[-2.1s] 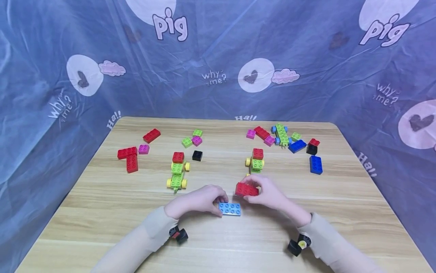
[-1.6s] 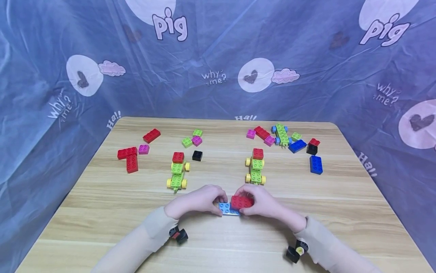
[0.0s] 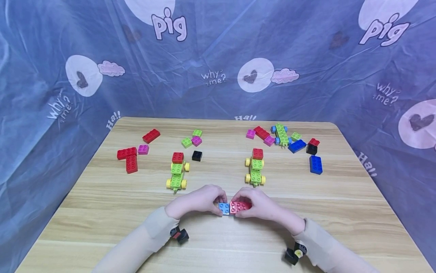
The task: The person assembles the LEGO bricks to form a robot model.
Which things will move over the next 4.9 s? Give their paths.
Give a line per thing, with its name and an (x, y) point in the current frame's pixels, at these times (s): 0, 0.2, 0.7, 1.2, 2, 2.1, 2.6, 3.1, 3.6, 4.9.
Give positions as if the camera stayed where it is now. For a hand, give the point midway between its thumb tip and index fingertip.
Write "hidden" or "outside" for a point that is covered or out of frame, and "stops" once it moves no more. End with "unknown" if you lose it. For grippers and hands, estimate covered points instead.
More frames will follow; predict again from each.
left hand: (228, 213) (228, 213) (228, 213) (228, 213) (228, 212) (228, 213) (228, 213) (226, 207) (198, 167) (137, 167)

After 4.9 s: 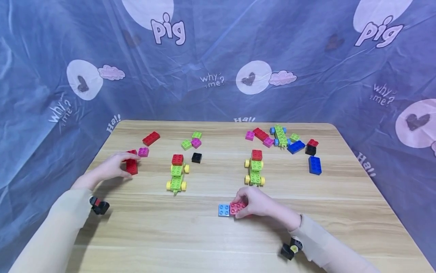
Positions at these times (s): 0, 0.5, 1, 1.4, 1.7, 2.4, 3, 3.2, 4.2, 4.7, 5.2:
red 2x4 brick: (131, 166) (132, 167) (133, 168) (134, 167) (136, 163) (169, 154) (208, 182) (215, 193) (221, 206) stops
left hand: (137, 169) (134, 170) (136, 170) (138, 170) (141, 165) (176, 156) (216, 185) (223, 197) (228, 213) stops

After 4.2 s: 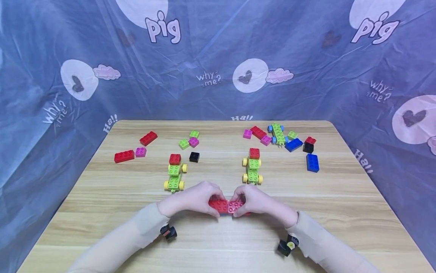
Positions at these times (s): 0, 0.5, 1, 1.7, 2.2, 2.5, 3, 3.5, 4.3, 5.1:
red 2x4 brick: (238, 207) (237, 207) (237, 207) (238, 207) (237, 207) (237, 206) (237, 207) (235, 207) (228, 206) (224, 178)
red 2x4 brick: (218, 206) (218, 207) (218, 206) (218, 207) (219, 207) (219, 207) (217, 207) (215, 207) (215, 206) (210, 179)
left hand: (226, 212) (226, 213) (227, 213) (227, 213) (227, 213) (226, 213) (227, 212) (221, 212) (212, 211) (207, 180)
right hand: (237, 212) (237, 212) (237, 212) (237, 212) (237, 212) (237, 212) (237, 212) (234, 211) (221, 212) (215, 183)

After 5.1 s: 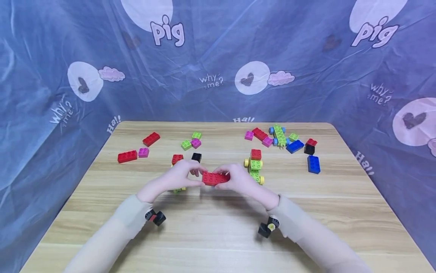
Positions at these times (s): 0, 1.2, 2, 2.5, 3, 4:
red 2x4 brick: (225, 178) (220, 160) (215, 159) (214, 157) (217, 155) (219, 159)
red 2x4 brick: (213, 179) (206, 160) (201, 159) (200, 158) (203, 156) (207, 161)
green yellow-wheeled base with red top brick: (177, 164) (177, 164) (175, 174) (179, 174) (191, 178) (201, 181)
left hand: (209, 180) (180, 157) (181, 160) (184, 160) (198, 164) (208, 169)
right hand: (217, 183) (210, 161) (205, 159) (203, 158) (207, 157) (210, 162)

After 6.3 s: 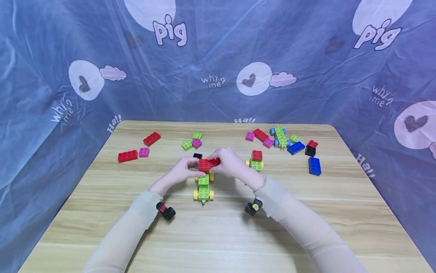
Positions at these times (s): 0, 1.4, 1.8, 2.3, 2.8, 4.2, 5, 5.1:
red 2x4 brick: (219, 162) (222, 162) (230, 165) (230, 165) (230, 165) (231, 165) (233, 159) (234, 159)
red 2x4 brick: (208, 165) (208, 164) (210, 165) (210, 165) (210, 165) (218, 162) hidden hidden
green yellow-wheeled base with red top brick: (257, 165) (257, 165) (257, 165) (257, 165) (257, 165) (256, 172) (245, 179) (244, 180)
left hand: (209, 171) (208, 167) (210, 160) (221, 158) (234, 160) (236, 166) (239, 160) (240, 160)
right hand: (211, 166) (212, 163) (225, 154) (252, 147) (261, 151) (262, 157) (249, 163) (249, 164)

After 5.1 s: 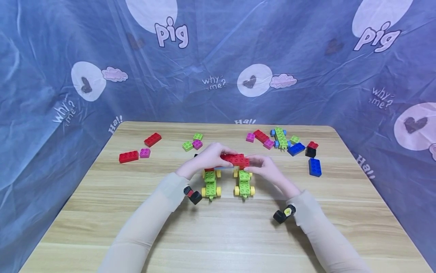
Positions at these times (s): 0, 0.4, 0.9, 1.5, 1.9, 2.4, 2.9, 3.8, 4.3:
left hand: (240, 160) (243, 160) (245, 161) (246, 162) (247, 162) (252, 161) stops

